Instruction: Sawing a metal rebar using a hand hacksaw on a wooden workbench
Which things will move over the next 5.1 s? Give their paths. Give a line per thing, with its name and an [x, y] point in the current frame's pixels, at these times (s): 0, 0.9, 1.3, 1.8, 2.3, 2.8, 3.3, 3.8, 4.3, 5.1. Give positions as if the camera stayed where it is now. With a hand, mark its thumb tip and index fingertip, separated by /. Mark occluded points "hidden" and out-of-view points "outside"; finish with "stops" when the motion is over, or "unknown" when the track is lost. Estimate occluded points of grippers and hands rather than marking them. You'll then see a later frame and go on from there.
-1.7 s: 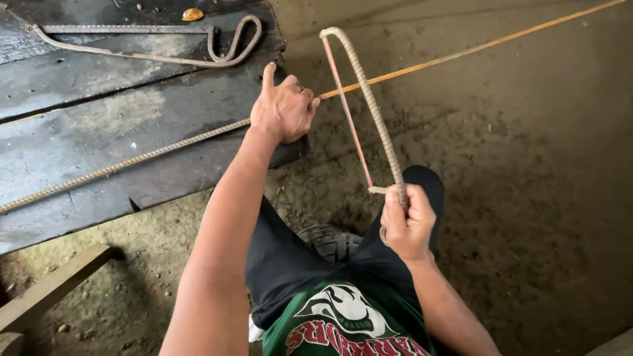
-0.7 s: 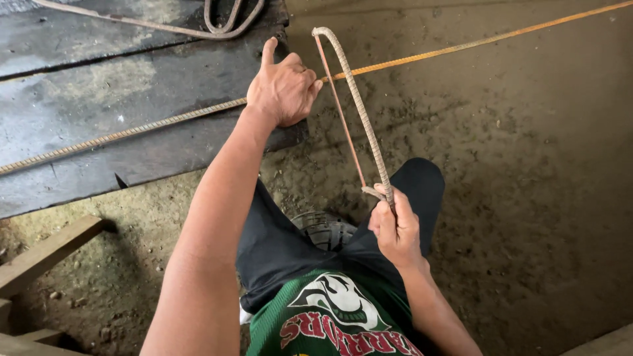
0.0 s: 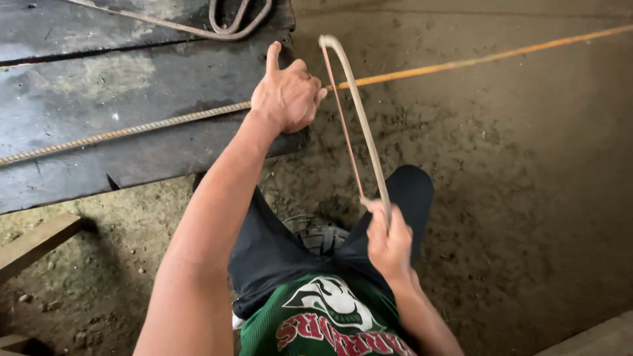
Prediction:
hacksaw with bent rebar frame and orange blade: [362, 125] [366, 113] [340, 49] [347, 49] [350, 56] [350, 56] [363, 134] [367, 136] [365, 140] [348, 93]
right hand: [378, 206]/[366, 201] [379, 188]/[367, 183] [364, 137]/[350, 143] [359, 131]/[347, 133] [363, 131]/[351, 129] [357, 155]/[347, 151] [380, 205]/[370, 215] [382, 215]/[371, 224] [379, 214]/[369, 222] [365, 162]/[358, 179]

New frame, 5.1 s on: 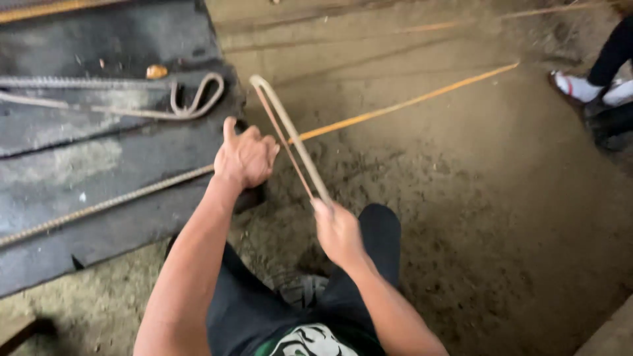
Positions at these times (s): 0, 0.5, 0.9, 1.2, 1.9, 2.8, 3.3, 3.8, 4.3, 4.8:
hacksaw with bent rebar frame and orange blade: [295, 144] [319, 181] [276, 90] [277, 102] [319, 177] [288, 112] [280, 94] [294, 127] [309, 161] [308, 156]
right hand: [319, 201]/[317, 218] [341, 243]/[339, 263] [296, 141]/[293, 157] [311, 161]/[302, 168] [352, 252]/[344, 249] [307, 173]/[299, 178] [309, 171]/[303, 181] [322, 197]/[320, 211] [333, 232]/[328, 242] [333, 229]/[332, 246]

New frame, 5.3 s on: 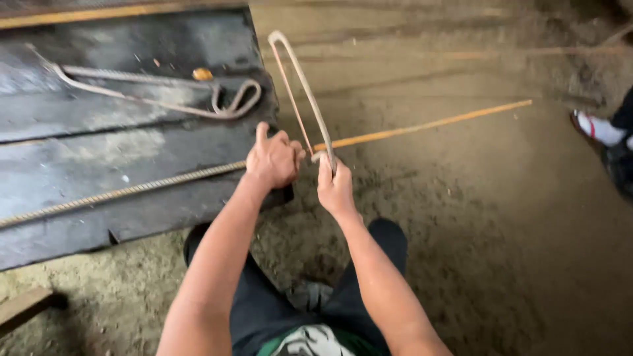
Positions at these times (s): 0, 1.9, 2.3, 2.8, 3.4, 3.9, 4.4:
hacksaw with bent rebar frame and orange blade: [307, 97] [305, 99] [335, 192] [336, 194] [326, 166] [315, 129] [303, 95]
left hand: [302, 153]/[291, 156] [294, 153]/[295, 157] [290, 153]/[288, 163] [291, 150]/[286, 161] [293, 148]/[284, 155] [291, 147]/[282, 155] [287, 155]/[288, 161]
right hand: [321, 157]/[315, 166] [329, 159]/[319, 178] [360, 267]/[363, 292] [362, 269]/[366, 291] [348, 238]/[349, 262] [336, 193]/[336, 220] [325, 163]/[321, 182]

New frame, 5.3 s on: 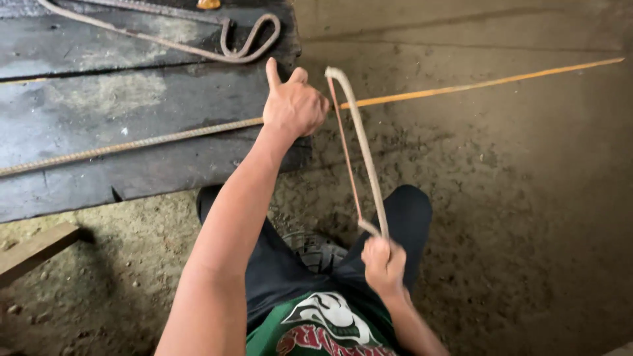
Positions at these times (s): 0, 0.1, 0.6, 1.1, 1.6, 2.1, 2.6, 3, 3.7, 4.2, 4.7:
hacksaw with bent rebar frame and orange blade: [361, 150] [352, 106] [361, 140] [360, 141] [354, 94] [342, 57] [341, 54] [354, 117] [348, 54] [346, 98] [361, 161]
left hand: [321, 103]/[311, 119] [316, 105]/[314, 121] [311, 112]/[311, 124] [315, 110]/[316, 122] [314, 106]/[315, 116] [316, 105]/[314, 113] [309, 113]/[313, 119] [318, 100]/[314, 110] [314, 101]/[309, 103] [316, 103]/[308, 107] [320, 108]/[308, 113]
right hand: [379, 232]/[377, 251] [375, 195]/[374, 205] [375, 231]/[378, 246] [381, 228]/[378, 241] [364, 185]/[350, 170] [359, 156]/[356, 169] [355, 134]/[337, 137] [368, 202]/[375, 206] [363, 135]/[352, 166] [361, 169]/[353, 201] [379, 234]/[374, 257]

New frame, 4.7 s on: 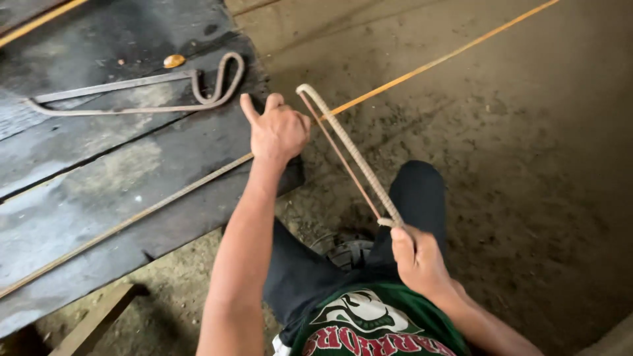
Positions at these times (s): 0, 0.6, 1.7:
hacksaw with bent rebar frame and orange blade: [352, 156] [347, 148] [316, 99]
right hand: [388, 221]/[391, 244] [380, 219]/[384, 245] [351, 172]/[335, 170]

